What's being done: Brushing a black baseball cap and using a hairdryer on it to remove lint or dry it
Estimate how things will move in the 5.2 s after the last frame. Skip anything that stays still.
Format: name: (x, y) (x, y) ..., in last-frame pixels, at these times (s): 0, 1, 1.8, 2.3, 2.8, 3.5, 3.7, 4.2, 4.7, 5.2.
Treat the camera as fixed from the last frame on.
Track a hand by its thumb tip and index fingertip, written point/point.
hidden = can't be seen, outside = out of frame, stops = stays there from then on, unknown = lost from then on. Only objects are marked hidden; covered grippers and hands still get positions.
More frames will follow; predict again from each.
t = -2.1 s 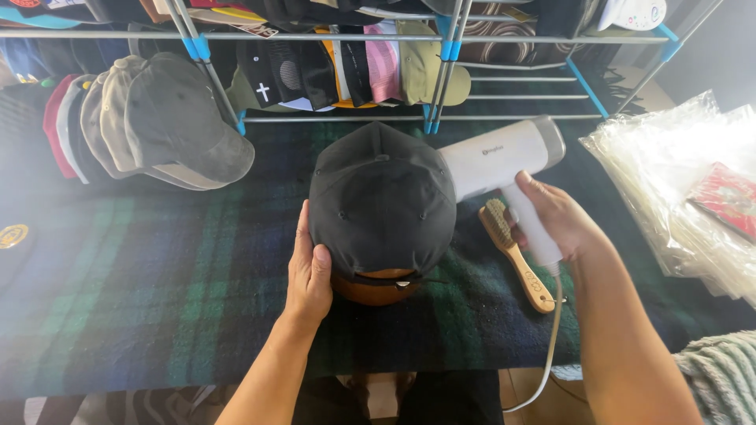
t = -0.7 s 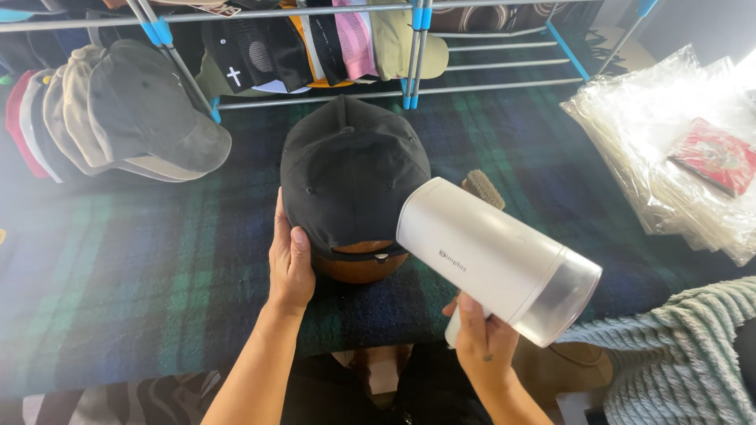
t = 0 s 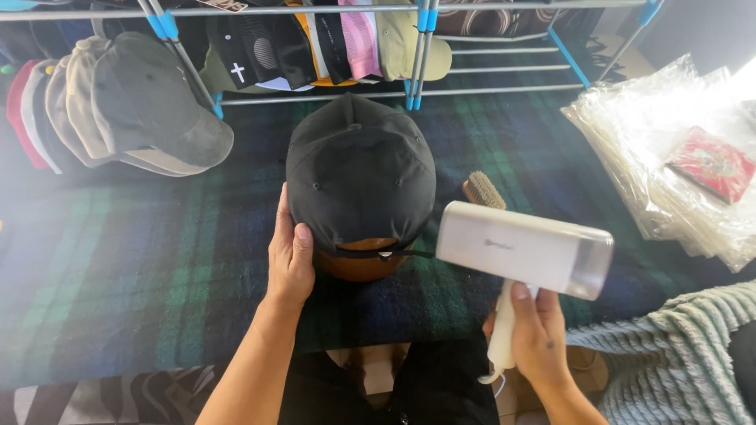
white handheld steamer (hairdryer-like): (522, 251) (489, 176) (491, 259) (538, 266) (499, 88) (462, 47) (478, 66) (483, 127) (505, 138) (530, 197)
left hand: (302, 224)/(286, 184) (300, 224)/(283, 181) (300, 222)/(282, 179) (297, 226)/(284, 187) (279, 195)/(263, 164) (390, 265)/(387, 250) (387, 272)/(387, 251) stops
right hand: (517, 287)/(513, 270) (499, 191)/(486, 210) (458, 337)/(463, 323) (524, 298)/(523, 284) (515, 138)/(514, 137) (483, 66)/(487, 82) (495, 81)/(496, 103) (499, 137)/(494, 160) (519, 164)/(500, 177) (530, 228)/(517, 217)

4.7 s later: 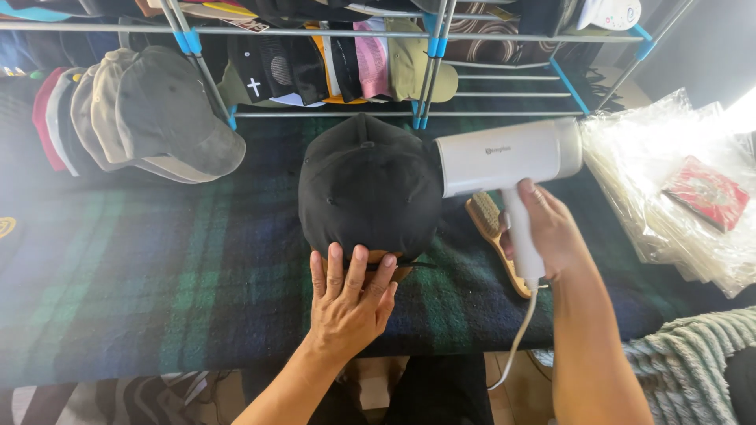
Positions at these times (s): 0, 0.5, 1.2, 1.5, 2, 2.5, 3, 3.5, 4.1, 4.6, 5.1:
white handheld steamer (hairdryer-like): (508, 159) (531, 215) (522, 264) (484, 296) (555, 249) (527, 159) (499, 185) (529, 152) (429, 89) (322, 99) (217, 134)
left hand: (393, 285)/(392, 260) (392, 286)/(391, 260) (390, 285)/(394, 260) (387, 288)/(390, 262) (358, 276)/(319, 243) (291, 203)/(304, 184) (288, 203)/(311, 186) (325, 176)/(327, 159) (316, 174)/(319, 161) (313, 175)/(317, 162) (316, 181)/(319, 167)
right hand: (520, 184)/(502, 196) (531, 245)/(518, 235) (509, 306)/(527, 269) (507, 312)/(518, 286) (529, 275)/(518, 288) (532, 191)/(521, 203) (513, 199)/(499, 209) (544, 194)/(539, 205) (449, 133)/(446, 106) (353, 134)/(363, 104) (275, 173)/(307, 147)

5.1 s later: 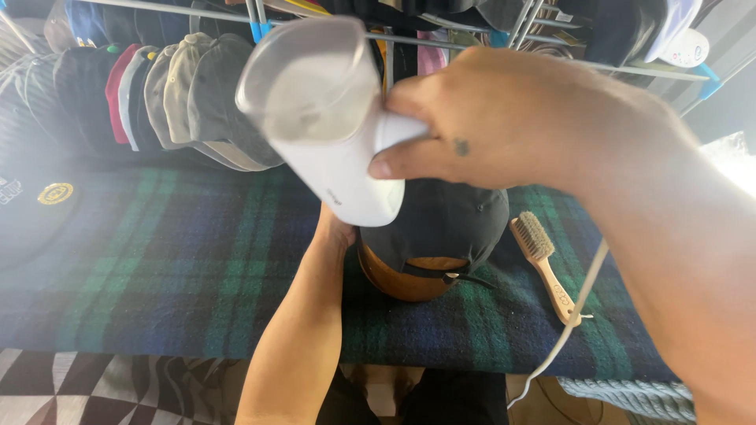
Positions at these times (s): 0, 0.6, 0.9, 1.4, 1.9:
white handheld steamer (hairdryer-like): (327, 128) (471, 110) (412, 151) (349, 334) (536, 134)
right hand: (382, 173)/(405, 150) (501, 150)/(495, 124) (464, 221)/(476, 172) (430, 330)/(405, 282) (555, 203)/(559, 165)

